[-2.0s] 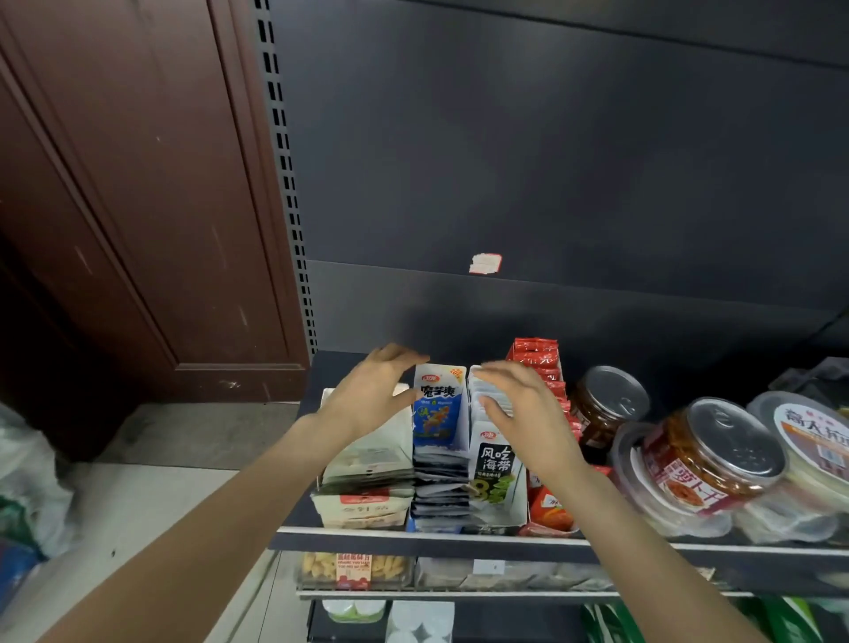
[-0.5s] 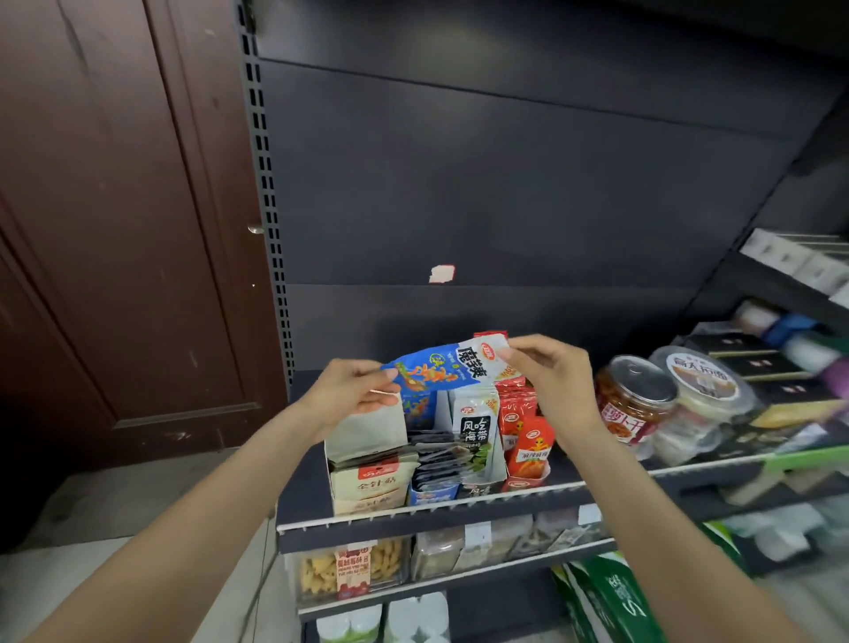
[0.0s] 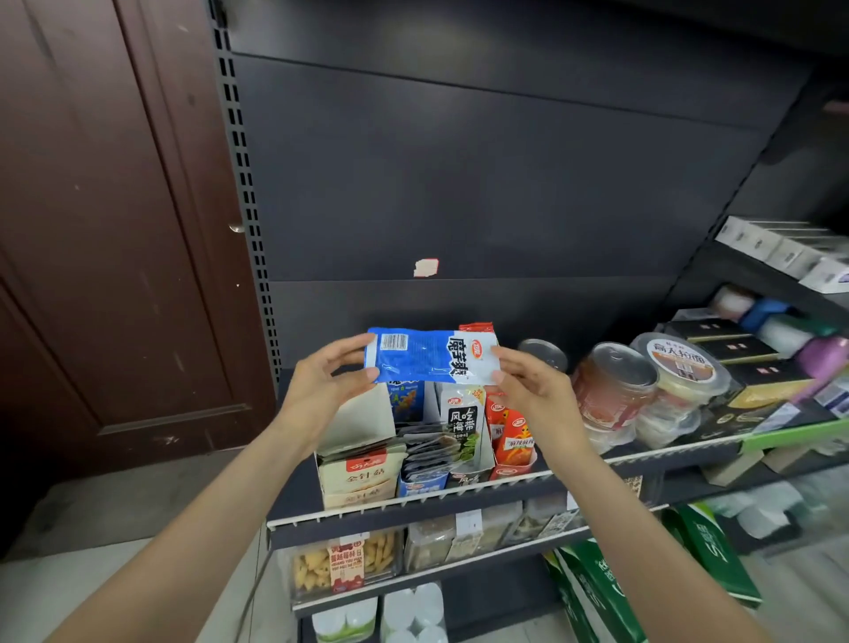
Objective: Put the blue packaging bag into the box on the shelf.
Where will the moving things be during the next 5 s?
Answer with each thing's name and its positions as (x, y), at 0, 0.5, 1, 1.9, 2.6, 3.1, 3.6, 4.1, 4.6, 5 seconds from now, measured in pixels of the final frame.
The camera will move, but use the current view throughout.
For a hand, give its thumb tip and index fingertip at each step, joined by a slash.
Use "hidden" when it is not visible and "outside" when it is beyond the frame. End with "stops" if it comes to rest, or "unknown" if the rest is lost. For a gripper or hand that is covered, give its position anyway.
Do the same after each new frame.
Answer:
blue and white snack packet: (432, 357) (427, 366) (432, 358) (409, 386) stops
blue and white snack packet: hidden hidden hidden hidden hidden (411, 421) (427, 393) (423, 345) stops
left hand: (377, 373)/(377, 339) (367, 380)/(369, 343) (379, 367)/(370, 352) (389, 426)/(372, 357) (389, 412)/(373, 353) (388, 446)/(358, 369) (388, 411)/(362, 359) (367, 338)/(373, 345) (373, 364)/(370, 317) (364, 374)/(374, 345)
right hand: (496, 372)/(489, 348) (501, 375)/(481, 349) (469, 331)/(463, 327) (418, 352)/(398, 350) (418, 377)/(410, 363) (418, 405)/(408, 404) (447, 369)/(444, 370) (473, 342)/(470, 335) (475, 373)/(478, 324) (492, 352)/(473, 331)

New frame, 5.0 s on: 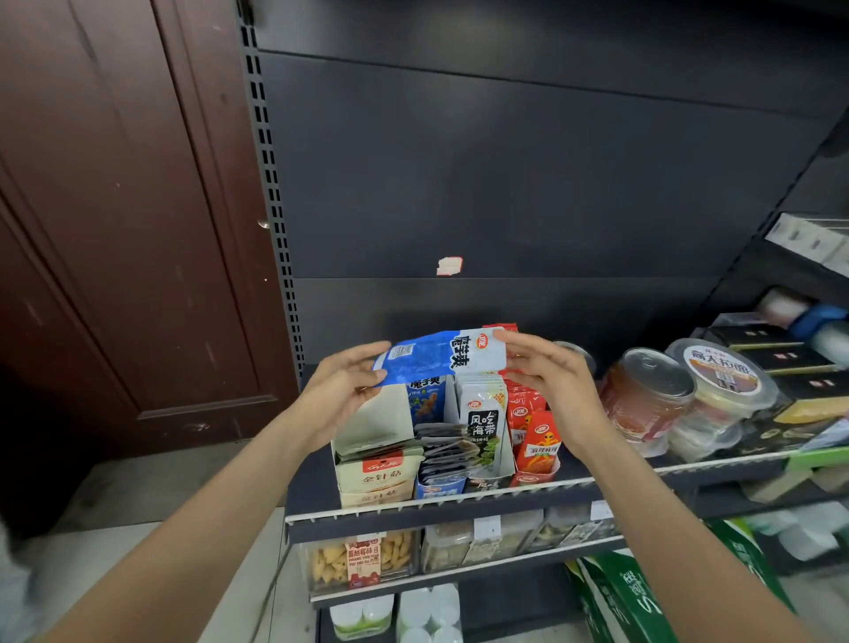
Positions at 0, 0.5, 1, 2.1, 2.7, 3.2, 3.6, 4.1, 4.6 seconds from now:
blue and white snack packet: (442, 355) (453, 371) (429, 396) stops
blue and white snack packet: hidden hidden hidden (439, 413) (448, 364) (453, 361) (451, 374) (447, 352) (452, 379)
left hand: (383, 376)/(393, 346) (408, 420)/(378, 360) (402, 438)/(382, 358) (409, 407)/(380, 363) (398, 356)/(402, 352) (406, 369)/(402, 332) (399, 387)/(397, 321) (388, 354)/(399, 356) (419, 419)/(389, 364)
right hand: (515, 358)/(495, 335) (487, 339)/(481, 335) (438, 356)/(426, 358) (460, 396)/(445, 395) (497, 332)/(490, 331) (505, 358)/(496, 342) (497, 389)/(500, 344) (502, 339)/(489, 331) (462, 345)/(452, 337)

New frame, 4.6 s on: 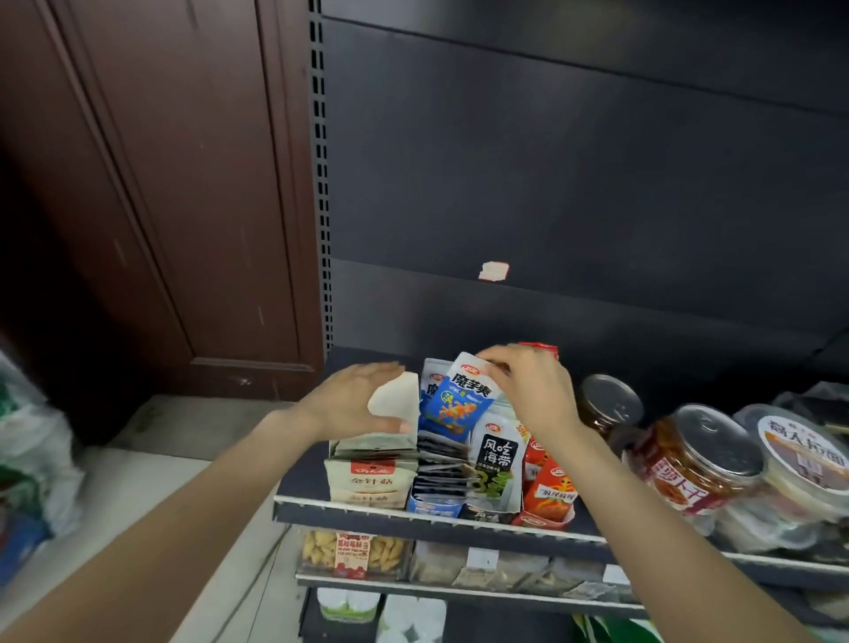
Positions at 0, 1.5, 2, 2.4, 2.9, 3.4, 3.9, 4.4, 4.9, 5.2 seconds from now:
blue and white snack packet: (460, 398) (421, 416) (421, 416) (421, 416) (421, 416) (421, 416) hidden hidden hidden hidden
blue and white snack packet: hidden (451, 406) (434, 387) (436, 370) (434, 376) (452, 376) (445, 404) (435, 407) (429, 415) (429, 415)
left hand: (416, 433)/(405, 365) (404, 398)/(411, 352) (401, 352)/(406, 374) (394, 366)/(400, 324) (392, 376)/(396, 318) (411, 380)/(402, 349) (407, 439)/(405, 361) (407, 437)/(403, 358) (401, 454)/(395, 365) (406, 452)/(394, 363)
right hand: (484, 361)/(475, 349) (491, 369)/(476, 362) (495, 380)/(480, 372) (518, 385)/(500, 367) (497, 405)/(503, 350) (501, 368)/(495, 363) (461, 374)/(451, 363) (452, 380)/(442, 359) (440, 441)/(430, 431) (448, 432)/(443, 429)

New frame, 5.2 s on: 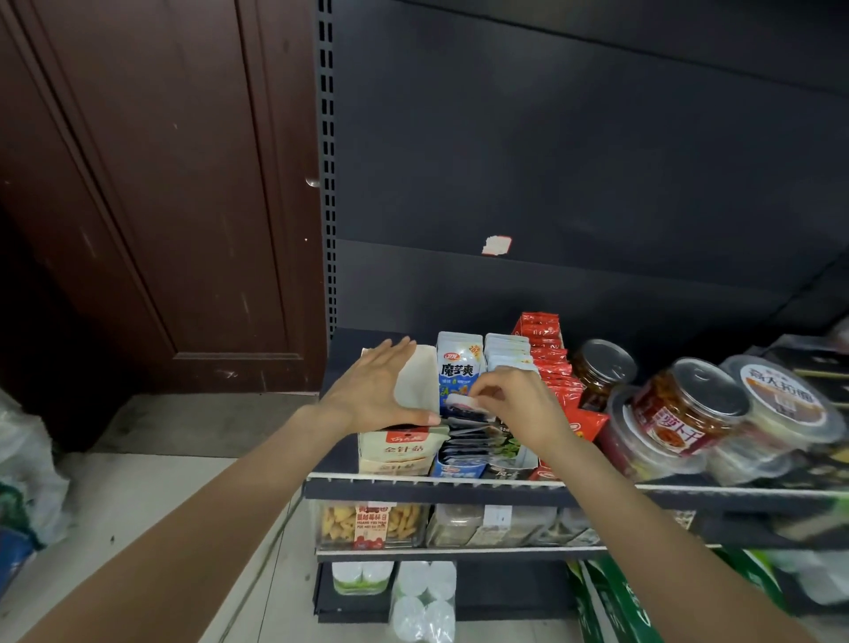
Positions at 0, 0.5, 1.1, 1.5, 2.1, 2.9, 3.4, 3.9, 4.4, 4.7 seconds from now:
blue and white snack packet: (464, 404) (504, 334) (499, 330) (490, 338) (500, 337) (458, 381) stops
blue and white snack packet: hidden hidden hidden hidden hidden hidden hidden (461, 415) (476, 388) (491, 336)
left hand: (439, 417)/(415, 336) (434, 313)/(441, 340) (445, 333)/(450, 292) (434, 345)/(445, 288) (453, 349)/(434, 325) (440, 413)/(432, 334) (437, 419)/(422, 333) (432, 419)/(418, 334) (439, 402)/(421, 333) (436, 319)/(435, 326)
right hand: (474, 396)/(469, 393) (554, 310)/(553, 312) (551, 347)/(559, 322) (540, 365)/(546, 321) (545, 326)/(539, 318) (483, 367)/(459, 342) (470, 409)/(457, 390) (472, 403)/(462, 403) (494, 365)/(489, 360) (535, 311)/(527, 311)

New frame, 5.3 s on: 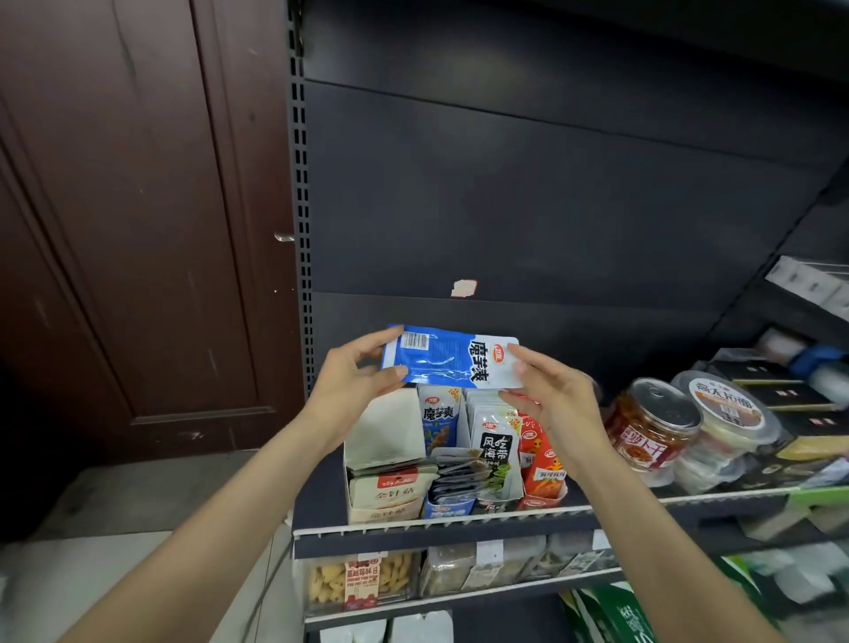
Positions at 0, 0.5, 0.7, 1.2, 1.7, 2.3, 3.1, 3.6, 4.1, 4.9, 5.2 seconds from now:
blue and white snack packet: (451, 358) (449, 368) (455, 381) (463, 397) (441, 419) (446, 431) stops
blue and white snack packet: hidden hidden hidden hidden hidden hidden (471, 375) (467, 392) (460, 388) (469, 393) (455, 394)
left hand: (405, 370)/(402, 327) (395, 380)/(397, 328) (399, 395)/(405, 365) (406, 411)/(407, 377) (410, 425)/(408, 377) (418, 452)/(397, 382) (402, 349)/(422, 381) (408, 405)/(413, 356) (399, 401)/(401, 345) (428, 456)/(404, 376) (424, 454)/(403, 376)
right hand: (510, 368)/(505, 347) (514, 385)/(508, 346) (512, 382)/(500, 364) (488, 367)/(480, 364) (461, 399)/(443, 388) (461, 440)/(445, 433) (519, 361)/(513, 353) (541, 385)/(519, 367) (518, 406)/(519, 361) (489, 364)/(483, 364) (468, 362)/(464, 361)

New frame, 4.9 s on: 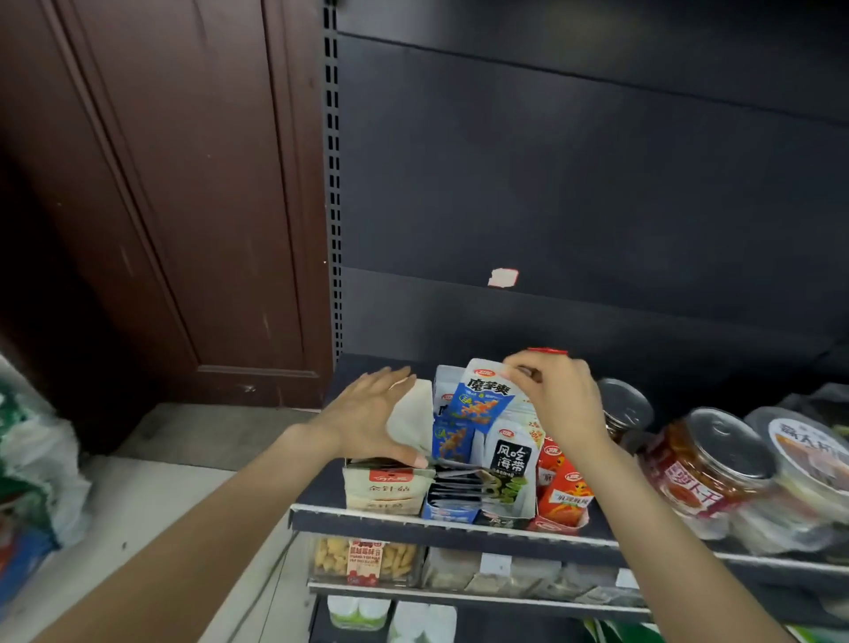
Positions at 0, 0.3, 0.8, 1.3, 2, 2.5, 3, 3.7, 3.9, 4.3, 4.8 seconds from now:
blue and white snack packet: (482, 396) (467, 395) (456, 427) (449, 432) (449, 432) (449, 432) (449, 432) (449, 432) (449, 432) (449, 432) hidden
blue and white snack packet: hidden hidden hidden (448, 463) (489, 379) (476, 367) (448, 380) (452, 383) (472, 380) (478, 399) (456, 430)
left hand: (427, 457)/(417, 367) (423, 454)/(416, 367) (423, 455)/(415, 368) (422, 458)/(415, 371) (430, 354)/(440, 363) (416, 370)/(420, 352) (399, 396)/(400, 322) (400, 393)/(415, 371) (415, 376)/(412, 360) (418, 463)/(419, 369) (419, 461)/(419, 369)
right hand: (508, 368)/(501, 367) (485, 362)/(481, 360) (479, 398)/(463, 380) (449, 462)/(444, 446) (541, 346)/(529, 344) (542, 388)/(532, 374) (517, 423)/(522, 362) (512, 389)/(501, 382) (526, 370)/(515, 368) (496, 366)/(486, 359) (470, 388)/(458, 384)

